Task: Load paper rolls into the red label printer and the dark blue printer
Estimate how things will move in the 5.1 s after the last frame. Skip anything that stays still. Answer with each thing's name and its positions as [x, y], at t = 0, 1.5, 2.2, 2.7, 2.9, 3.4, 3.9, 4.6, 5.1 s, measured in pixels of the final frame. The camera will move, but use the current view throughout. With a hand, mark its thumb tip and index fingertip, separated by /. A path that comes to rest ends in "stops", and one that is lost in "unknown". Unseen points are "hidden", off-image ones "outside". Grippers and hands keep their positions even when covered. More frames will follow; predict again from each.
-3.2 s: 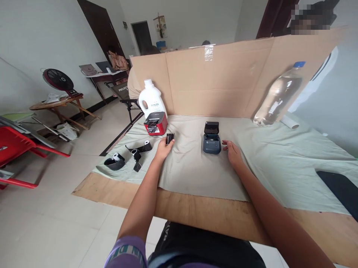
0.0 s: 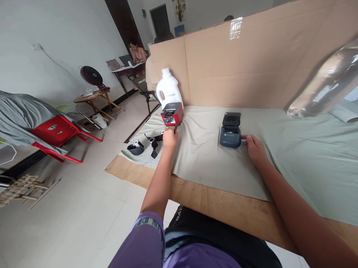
black paper roll with white core: [175, 130] [173, 137] stops
black paper roll with white core: [154, 143] [152, 144] [213, 129] [227, 129] [229, 130] [229, 131] [229, 131] [229, 131] hidden
left hand: [174, 132]/[177, 131] [154, 141]/[150, 138] [211, 124]/[209, 124] [222, 135]/[217, 128] [223, 139]/[226, 133] [224, 144]/[230, 136] stops
right hand: [248, 135]/[240, 137] [247, 136]/[240, 138] [227, 125]/[224, 122] [231, 127]/[226, 124] [235, 127]/[231, 125] [235, 130]/[231, 128] [233, 130]/[231, 127] [232, 129]/[235, 124] [234, 131]/[230, 122]

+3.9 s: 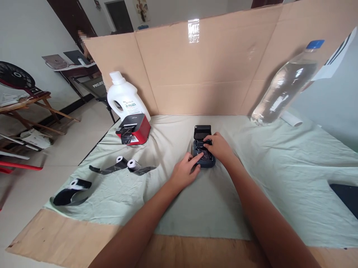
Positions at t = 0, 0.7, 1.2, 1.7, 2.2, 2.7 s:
dark blue printer: [204, 153] [203, 150] [203, 151] [203, 151] [204, 155] [272, 135]
left hand: [199, 165]/[202, 153] [199, 165]/[202, 153] [198, 165]/[202, 155] [198, 165]/[202, 156] [199, 167]/[201, 153] [253, 150]/[256, 138]
right hand: [206, 144]/[203, 141] [205, 143]/[207, 136] [206, 147]/[201, 136] [205, 147]/[202, 139] [203, 144]/[206, 138] [283, 127]/[272, 122]

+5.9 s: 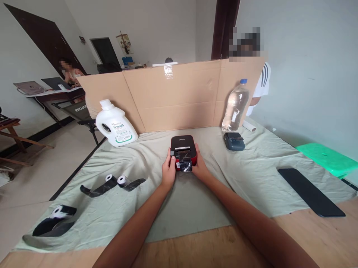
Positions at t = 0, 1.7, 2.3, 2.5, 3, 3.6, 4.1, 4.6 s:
red label printer: [183, 151] [182, 157] [181, 156] [180, 155] [179, 155] stops
black paper roll with white core: hidden [183, 154] [183, 148] [183, 146] [182, 144] [172, 150] stops
left hand: [173, 156]/[171, 148] [168, 155]/[173, 154] [168, 155]/[173, 153] [167, 155]/[174, 153] [167, 155]/[174, 153] [169, 147]/[171, 143] [172, 149]/[171, 143] [168, 149]/[168, 142]

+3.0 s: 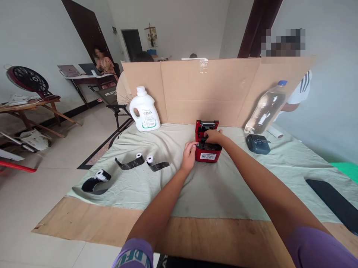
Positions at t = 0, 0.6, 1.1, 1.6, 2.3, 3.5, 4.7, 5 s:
black paper roll with white core: [206, 138] [205, 140] [204, 139] [205, 139] [205, 140] [204, 143] [119, 174] [117, 180]
left hand: [194, 145]/[199, 144] [201, 137]/[201, 134] [204, 138]/[201, 134] [201, 138]/[200, 132] [198, 142]/[201, 134] [203, 146]/[204, 139] [124, 172]/[116, 173] [122, 176]/[113, 172]
right hand: [207, 143]/[205, 139] [205, 144]/[203, 140] [205, 143]/[200, 140] [209, 143]/[201, 138] [208, 135]/[202, 137] [202, 141]/[199, 139] stops

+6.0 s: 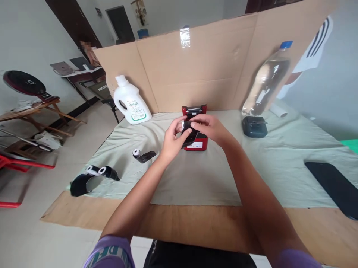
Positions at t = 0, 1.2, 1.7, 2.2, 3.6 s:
left hand: [193, 130]/[188, 120] [195, 138]/[187, 133] [195, 140]/[192, 135] [194, 140]/[192, 137] [180, 135]/[185, 131]
right hand: [191, 125]/[188, 125] [199, 127]/[194, 124] [202, 113]/[205, 106] [204, 121]/[204, 116] [204, 129]/[202, 117]

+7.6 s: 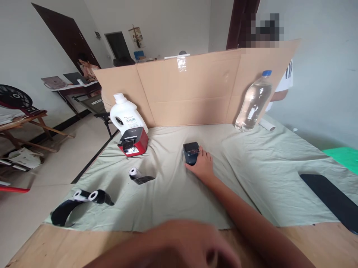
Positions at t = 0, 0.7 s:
left hand: [229, 256]/[231, 252] [185, 163]/[185, 155]

